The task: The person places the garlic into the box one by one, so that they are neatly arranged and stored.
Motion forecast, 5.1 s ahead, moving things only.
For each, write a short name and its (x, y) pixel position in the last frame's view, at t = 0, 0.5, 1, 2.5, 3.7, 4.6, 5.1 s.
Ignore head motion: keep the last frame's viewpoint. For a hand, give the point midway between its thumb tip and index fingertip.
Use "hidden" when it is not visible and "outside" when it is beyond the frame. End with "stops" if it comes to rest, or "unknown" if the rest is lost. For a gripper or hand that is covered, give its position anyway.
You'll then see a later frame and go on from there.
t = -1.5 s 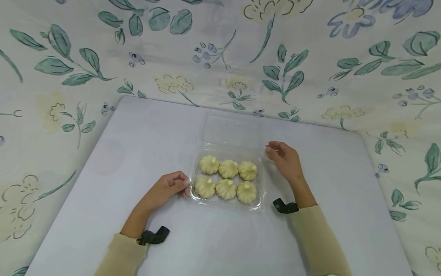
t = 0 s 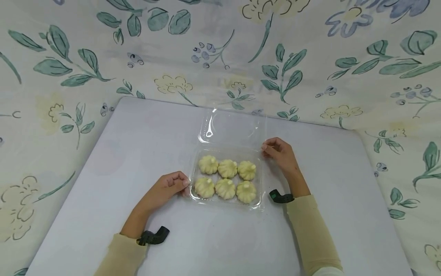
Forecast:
clear plastic clamshell box: (227, 166) (228, 167) (228, 171) (229, 175) (228, 179) stops
left hand: (184, 186) (184, 186) (184, 185) (185, 152) (190, 170) (197, 182) (198, 180)
right hand: (259, 145) (261, 148) (263, 155) (266, 160) (260, 171) (258, 197) (256, 199)

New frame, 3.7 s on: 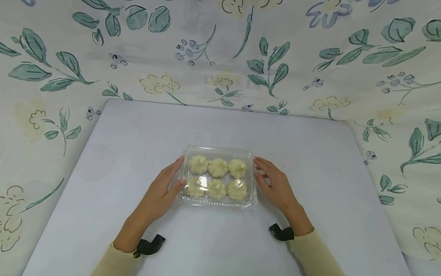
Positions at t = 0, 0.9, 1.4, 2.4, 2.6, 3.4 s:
clear plastic clamshell box: (218, 177) (218, 177) (218, 177) (227, 163) (229, 159) (233, 151)
left hand: (179, 169) (187, 181) (187, 180) (198, 164) unknown
right hand: (250, 167) (249, 193) (248, 195) (257, 181) (260, 176) (263, 167)

